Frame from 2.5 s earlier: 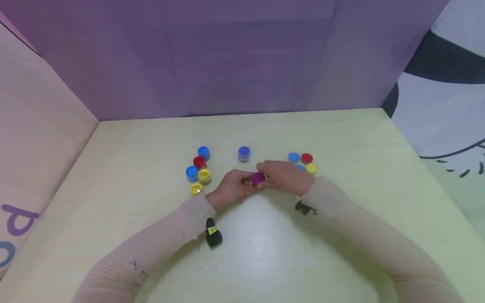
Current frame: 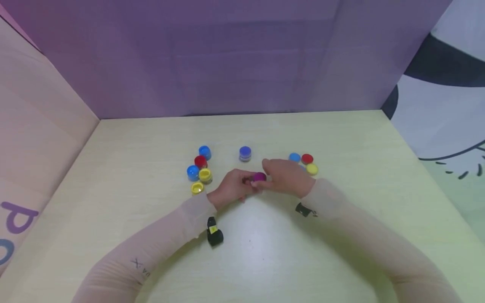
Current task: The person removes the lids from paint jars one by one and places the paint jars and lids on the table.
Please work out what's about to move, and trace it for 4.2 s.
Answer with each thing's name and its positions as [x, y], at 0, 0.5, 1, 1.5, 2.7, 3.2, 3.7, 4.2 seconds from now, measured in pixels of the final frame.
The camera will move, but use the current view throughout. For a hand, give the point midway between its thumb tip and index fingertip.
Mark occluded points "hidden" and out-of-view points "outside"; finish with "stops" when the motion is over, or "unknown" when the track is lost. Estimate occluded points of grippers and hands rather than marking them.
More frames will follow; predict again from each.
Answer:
purple lid: [258, 177] [258, 177] [259, 177] [259, 177] [259, 177] [260, 176] [262, 173] [273, 173]
right hand: [263, 183] [260, 182] [261, 183] [260, 184] [262, 184] [261, 183] [263, 179] [275, 179]

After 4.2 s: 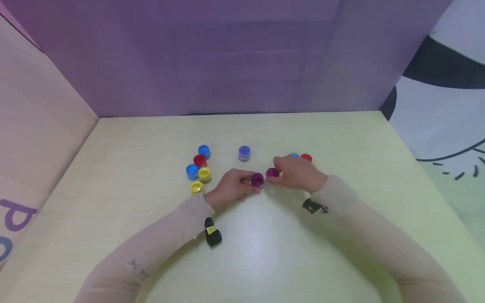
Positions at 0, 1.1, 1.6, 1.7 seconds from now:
purple paint jar: [257, 181] [242, 187] [226, 183] [222, 182]
purple lid: [272, 173] [288, 177] stops
left hand: [262, 183] [247, 190] [230, 186] [227, 184]
right hand: [274, 179] [291, 182] stops

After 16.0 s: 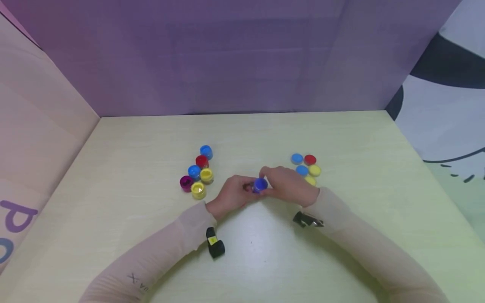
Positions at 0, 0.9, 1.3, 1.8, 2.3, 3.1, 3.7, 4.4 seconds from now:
dark blue paint jar: [258, 189] [259, 189] [259, 189] [258, 188] [259, 187] [245, 189] [231, 189] [226, 192]
dark blue lid: [261, 183] [260, 183] [260, 183] [266, 181] [292, 177] [322, 178] stops
left hand: [265, 189] [263, 190] [265, 189] [265, 190] [263, 188] [251, 193] [236, 193] [231, 199]
right hand: [261, 187] [261, 189] [261, 186] [268, 185] [292, 182] [322, 183] stops

